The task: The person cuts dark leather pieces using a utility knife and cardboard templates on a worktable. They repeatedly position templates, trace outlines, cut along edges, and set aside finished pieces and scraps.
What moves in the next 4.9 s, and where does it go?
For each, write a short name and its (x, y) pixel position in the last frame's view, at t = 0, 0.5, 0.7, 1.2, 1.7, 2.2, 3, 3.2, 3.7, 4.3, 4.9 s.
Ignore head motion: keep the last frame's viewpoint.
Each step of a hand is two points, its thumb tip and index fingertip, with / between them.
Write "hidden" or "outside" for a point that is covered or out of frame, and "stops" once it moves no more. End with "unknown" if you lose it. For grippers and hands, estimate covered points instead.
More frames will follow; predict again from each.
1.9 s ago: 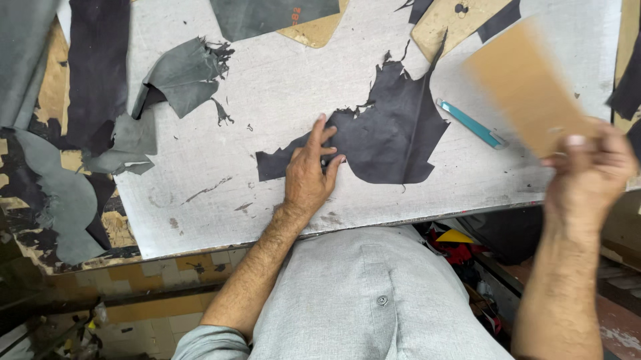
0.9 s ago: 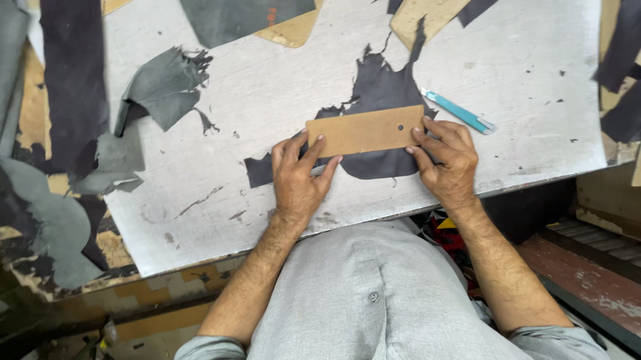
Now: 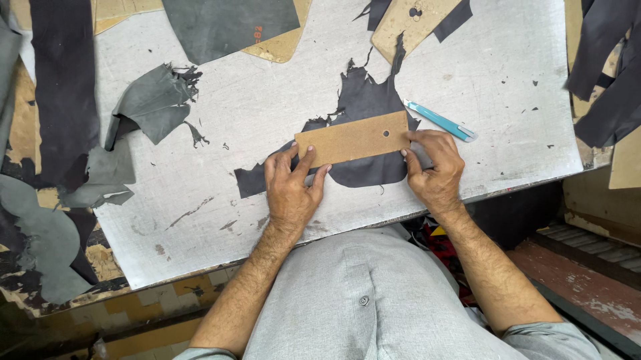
rectangular cardboard template with hole: (353, 139) (354, 138) (357, 139) (358, 140) (348, 142) (363, 137) (360, 138) (365, 137) (360, 139) (354, 137) (367, 141)
teal utility knife: (441, 121) (437, 92) (446, 108) (357, 127) (422, 112) (411, 115) (330, 173) (307, 155) (345, 155) (390, 154) (475, 122)
left hand: (329, 171)/(311, 150) (331, 168)/(319, 151) (326, 167)/(320, 151) (319, 169)/(322, 151) (316, 167)/(318, 152) (317, 152)/(345, 134) (340, 134)/(342, 128) (321, 136)/(350, 130) (344, 135)/(340, 131) (337, 136)/(331, 129) (344, 167)/(339, 139)
right hand: (402, 152)/(410, 136) (440, 92)/(433, 77) (441, 84)/(429, 76) (332, 132)/(319, 124) (389, 117)/(378, 115) (411, 122)/(414, 112) (332, 181)/(335, 168) (301, 154)/(305, 140) (331, 193)/(325, 186) (356, 162)/(347, 159) (424, 137)/(426, 126)

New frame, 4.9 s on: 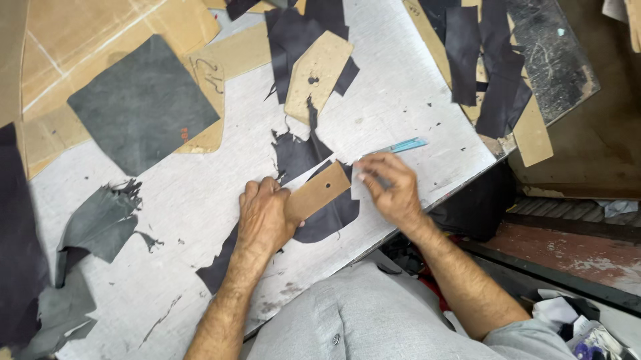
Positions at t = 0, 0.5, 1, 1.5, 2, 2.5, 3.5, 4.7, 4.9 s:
rectangular cardboard template with hole: (312, 193) (374, 188) (477, 59) hidden hidden hidden hidden hidden hidden
irregular dark leather piece: (301, 158) (301, 158) (301, 158) (299, 156) (277, 234) hidden hidden hidden hidden
long ragged dark leather piece: (95, 230) (95, 230) (95, 230) (95, 230) (95, 230) (138, 217) (244, 194) (259, 195) (254, 188)
dark leather rectangle: hidden (398, 175) (454, 55) hidden hidden hidden hidden hidden hidden
small dark leather offcut: (218, 265) (218, 265) (218, 265) (259, 238) (277, 253) hidden hidden hidden hidden
left hand: (300, 223)/(288, 199) (380, 218)/(363, 176) (308, 235)/(300, 219) (261, 248)/(258, 241) (286, 246)/(274, 232) (132, 200)/(127, 202) (229, 232)/(159, 243) (188, 258)/(175, 261) (163, 251)/(161, 246)
right hand: (359, 174)/(357, 165) (369, 188)/(366, 171) (455, 102)/(463, 107) (329, 176)/(327, 167) (298, 245)/(285, 241) (398, 284)/(392, 261) (325, 167)/(327, 144) (329, 128)/(337, 123) (348, 113)/(359, 121)

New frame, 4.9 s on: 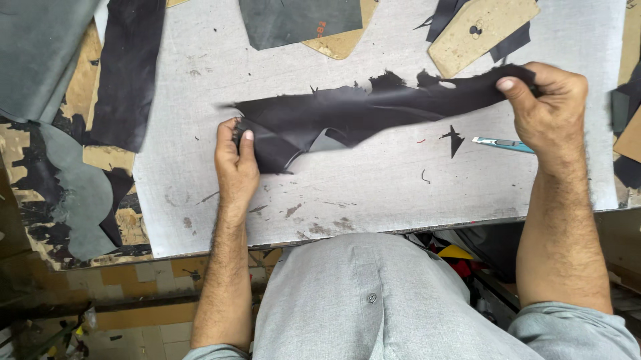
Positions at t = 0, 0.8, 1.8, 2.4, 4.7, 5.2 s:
long ragged dark leather piece: (366, 113) (355, 167) (345, 148) (343, 152) (339, 154) (329, 138)
left hand: (251, 133)/(250, 127) (226, 156)/(193, 136) (230, 140)/(223, 145) (225, 141)/(218, 142) (308, 183)/(302, 181) (300, 178)/(274, 140)
right hand: (502, 81)/(504, 96) (512, 155)/(505, 161) (323, 237)/(311, 159) (264, 240)/(259, 159) unknown

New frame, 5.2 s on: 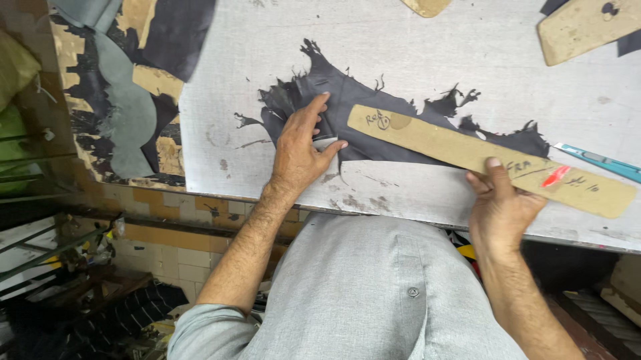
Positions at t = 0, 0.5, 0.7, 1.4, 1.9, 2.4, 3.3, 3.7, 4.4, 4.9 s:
long cardboard template with red mark: (491, 160) (429, 133) (404, 133) (401, 134) (401, 136) (398, 134) (412, 137) (408, 137) (412, 135) (406, 135)
left hand: (345, 145)/(327, 97) (324, 126)/(320, 108) (317, 128)/(307, 105) (306, 128)/(304, 110) (316, 131)/(318, 122) (426, 197)/(470, 159) (386, 164)/(393, 166) (299, 109)/(274, 95) (297, 108)/(293, 97) (321, 130)/(322, 117)
right hand: (493, 158)/(508, 151) (513, 163)/(540, 157) (485, 178)/(517, 170) (499, 175)/(525, 158) (490, 172)/(499, 164) (486, 148)/(501, 128) (356, 116)/(343, 107) (343, 142)/(336, 123) (342, 141)/(334, 122) (487, 173)/(498, 163)

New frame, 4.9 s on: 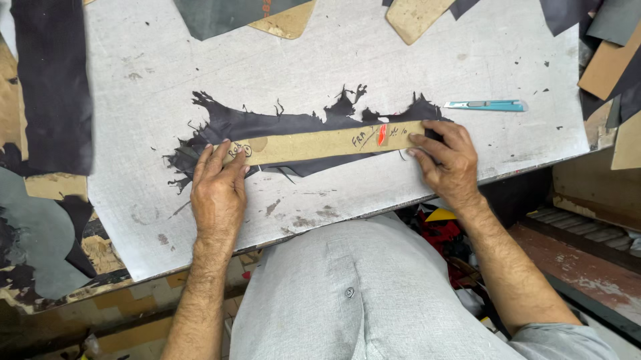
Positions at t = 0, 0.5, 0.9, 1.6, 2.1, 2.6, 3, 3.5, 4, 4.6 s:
teal utility knife: (487, 105) (487, 105) (487, 105) (310, 91) (253, 65) (272, 133) (331, 134) (389, 132) (482, 125) (425, 142)
long cardboard template with red mark: (324, 143) (328, 144) (324, 145) (304, 150) (299, 149) (307, 149) (319, 145) (318, 144) (325, 137) (322, 145)
left hand: (246, 168)/(243, 155) (246, 169)/(241, 154) (246, 173)/(250, 159) (266, 176)/(255, 153) (268, 175)/(256, 155) (267, 173)/(262, 172) (269, 168)/(257, 159) (331, 164)/(333, 143) (338, 162)/(335, 145) (389, 150)/(413, 131)
right hand: (406, 149)/(410, 137) (414, 146)/(418, 135) (451, 125)/(451, 118) (280, 107)/(267, 109) (249, 115)/(227, 123) (247, 142)/(239, 139) (280, 137)/(268, 136) (360, 129)/(351, 128) (486, 120)/(484, 124) (426, 144)/(433, 130)

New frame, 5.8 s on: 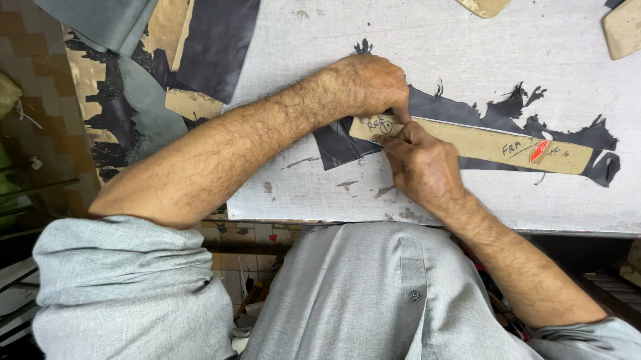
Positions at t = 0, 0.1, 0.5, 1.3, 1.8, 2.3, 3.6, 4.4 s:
teal utility knife: hidden hidden (415, 151) (454, 144) (479, 140) outside (575, 225) outside
long cardboard template with red mark: (471, 143) (471, 143) (470, 142) (487, 143) (486, 191) (487, 192) (574, 176) outside
smooth dark leather strip: hidden hidden hidden hidden (448, 136) (601, 137) (580, 174) outside
ragged grey and black leather offcut: hidden hidden hidden hidden (326, 132) (338, 139) (355, 142) (355, 142)
left hand: (375, 118)/(404, 124) (376, 118)/(403, 123) (374, 111)/(406, 121) (367, 126)/(394, 127) (385, 189)/(383, 159) (371, 166)/(358, 137) (556, 166)/(576, 160) (458, 220)/(459, 210)
right hand: (389, 151)/(382, 142) (378, 147)/(368, 138) (376, 149)/(359, 133) (606, 179)/(603, 178) (461, 156)/(472, 129) (599, 145)/(600, 139) (583, 209)/(590, 189) outside

